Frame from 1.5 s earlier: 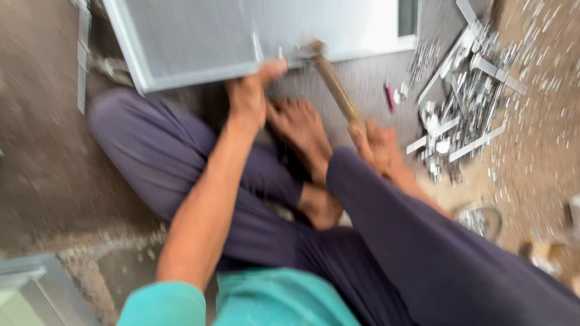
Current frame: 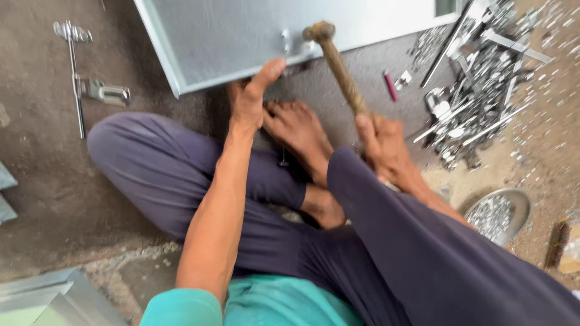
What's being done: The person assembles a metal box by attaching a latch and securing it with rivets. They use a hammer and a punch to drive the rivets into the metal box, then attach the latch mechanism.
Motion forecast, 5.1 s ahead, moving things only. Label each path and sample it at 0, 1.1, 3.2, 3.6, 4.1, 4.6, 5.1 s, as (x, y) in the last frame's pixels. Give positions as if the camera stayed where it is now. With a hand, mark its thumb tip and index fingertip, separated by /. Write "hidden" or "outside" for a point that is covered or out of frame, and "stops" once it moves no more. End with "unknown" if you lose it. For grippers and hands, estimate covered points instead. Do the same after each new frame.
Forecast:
shallow sheet-metal box panel: (295, 32) outside stops
wooden-handled hammer: (345, 80) (403, 128) (417, 115) stops
small metal latch bracket: (403, 80) (403, 80) (345, 89) (345, 86) (353, 82) (347, 87) (343, 98)
left hand: (282, 68)/(276, 57) (355, 97)/(349, 95) (351, 99)/(343, 76) (349, 95)/(343, 89) (351, 95)/(351, 87) (346, 96)/(347, 90) (342, 101)/(344, 98)
right hand: (274, 126)/(265, 112) (398, 150)/(398, 152) (457, 27)/(467, 23) (457, 31)/(460, 35) (367, 89)/(376, 87) (371, 97)/(373, 86) (379, 71)/(383, 59)

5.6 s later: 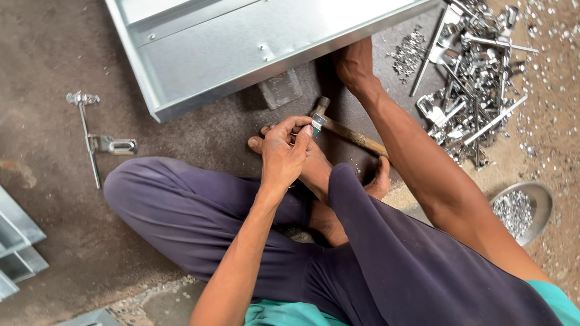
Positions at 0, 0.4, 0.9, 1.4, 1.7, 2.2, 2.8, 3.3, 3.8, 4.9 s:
shallow sheet-metal box panel: (236, 36) (236, 36) (236, 36) (236, 36) (236, 36) (236, 36) outside outside outside (270, 21)
small metal latch bracket: (316, 124) (315, 123) (248, 66) (288, 106) (301, 124) (303, 130) (303, 99) outside outside hidden
left hand: (311, 126)/(314, 121) (309, 127)/(312, 123) (234, 65)/(235, 61) (275, 106)/(275, 98) (289, 127)/(291, 121) (291, 134)/(292, 128) (251, 60)/(256, 37) outside outside (256, 80)/(257, 80)
right hand: (338, 39)/(339, 29) (319, 62)/(311, 46) (382, 47)/(386, 33) (333, 88)/(336, 84) (306, 125)/(307, 114) (325, 124)/(319, 104) (315, 100)/(311, 83) outside outside (296, 68)/(300, 69)

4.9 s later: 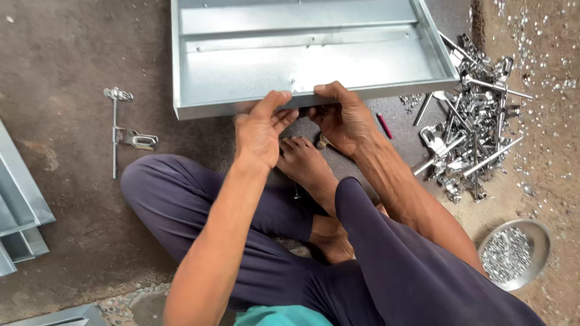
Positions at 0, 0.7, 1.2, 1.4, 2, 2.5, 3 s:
shallow sheet-metal box panel: (306, 45) (287, 73) (290, 83) (287, 85) (293, 92) (294, 96) (283, 93)
wooden-handled hammer: (328, 145) (328, 145) (342, 160) (372, 177) (340, 142) (335, 146) (380, 177)
left hand: (285, 93)/(283, 94) (291, 142)/(288, 129) (286, 142)/(282, 130) (288, 140)/(283, 134) (287, 140)/(286, 134) (286, 142)/(277, 128) (299, 167)/(294, 155)
right hand: (321, 88)/(324, 90) (344, 119)/(356, 114) (365, 177)/(375, 166) (397, 196)/(400, 191) (351, 169)/(358, 179) (369, 168)/(370, 170) (393, 198)/(398, 196)

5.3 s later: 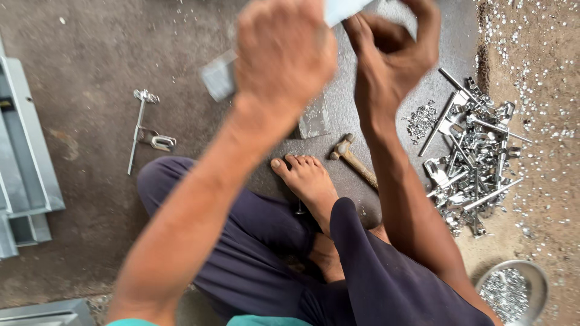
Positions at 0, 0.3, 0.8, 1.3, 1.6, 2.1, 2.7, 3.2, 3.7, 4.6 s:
shallow sheet-metal box panel: (299, 36) (347, 65) (332, 69) (339, 74) (334, 87) (329, 95) (338, 105) (336, 105) (338, 110) (333, 35)
wooden-handled hammer: (359, 167) (359, 167) (359, 167) (359, 167) (357, 173) (356, 180) (367, 176) (362, 160) (424, 206) (375, 163)
rectangular steel anvil block: (313, 120) (315, 125) (318, 130) (323, 143) (296, 156) stops
left hand: (331, 36)/(320, 12) (346, 111)/(349, 90) (327, 136)/(298, 115) (303, 167)/(322, 139) (230, 100)/(230, 99) (271, 131)/(250, 137) (274, 114)/(255, 110) (269, 114)/(254, 110) (272, 116)/(254, 111) (338, 128)/(312, 107)
right hand: (357, 20)/(392, 0) (386, 98)/(387, 89) (334, 99)/(340, 103) (343, 102)/(345, 107) (343, 126)/(339, 126) (366, 187)/(379, 178) (392, 209)/(386, 209) (367, 186)/(370, 197) (307, 179)/(304, 174) (386, 163)/(391, 149)

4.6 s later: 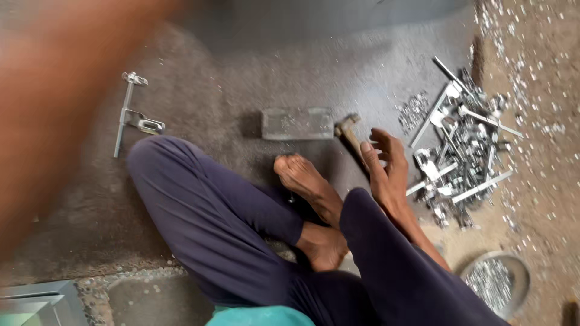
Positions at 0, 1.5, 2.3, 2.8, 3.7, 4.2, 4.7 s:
shallow sheet-metal box panel: (317, 18) (293, 105) stops
sliding latch bolt with hasp: (130, 118) (130, 118) (161, 104) (258, 94) (248, 72) (242, 74) (249, 72)
left hand: (322, 114)/(296, 93) (293, 148)/(297, 128) (173, 85)/(162, 78) (325, 103)/(331, 97) (277, 86)/(273, 78) stops
right hand: (369, 149)/(375, 137) (365, 127)/(341, 127) (406, 105)/(409, 101) (397, 102)/(400, 101) (281, 68)/(284, 71) (285, 73)/(289, 76) (285, 71)/(287, 69)

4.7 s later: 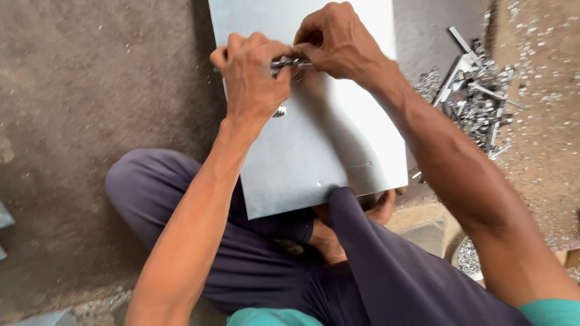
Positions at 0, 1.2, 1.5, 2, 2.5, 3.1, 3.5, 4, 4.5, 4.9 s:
shallow sheet-metal box panel: (313, 100) (313, 100) (333, 81) (421, 77) (471, 43) (321, 60) (319, 34) outside (286, 54) (287, 68)
wooden-handled hammer: hidden hidden hidden (412, 170) (412, 170) (412, 170) (412, 170) (412, 170) (399, 139) (406, 144)
sliding latch bolt with hasp: (281, 65) (296, 70) (298, 72) (425, 86) (394, 118) (368, 144) (362, 121) (325, 59) (326, 138) (321, 142)
left hand: (293, 68)/(294, 58) (314, 64)/(316, 54) (281, 70)/(265, 46) (433, 180)/(407, 39) (459, 164)/(553, 92) (289, 109)/(308, 96) (271, 67)/(301, 54) (249, 1)/outside (282, 98)/(293, 93) (282, 100)/(292, 95)
right hand: (304, 45)/(306, 41) (323, 65)/(343, 42) (324, 68)/(328, 47) (448, 58)/(452, 22) (429, 96)/(417, 84) (362, 93)/(349, 88) (367, 90)/(353, 74) (317, 30)/(340, 25) (400, 164)/(414, 158) (415, 188)/(406, 180)

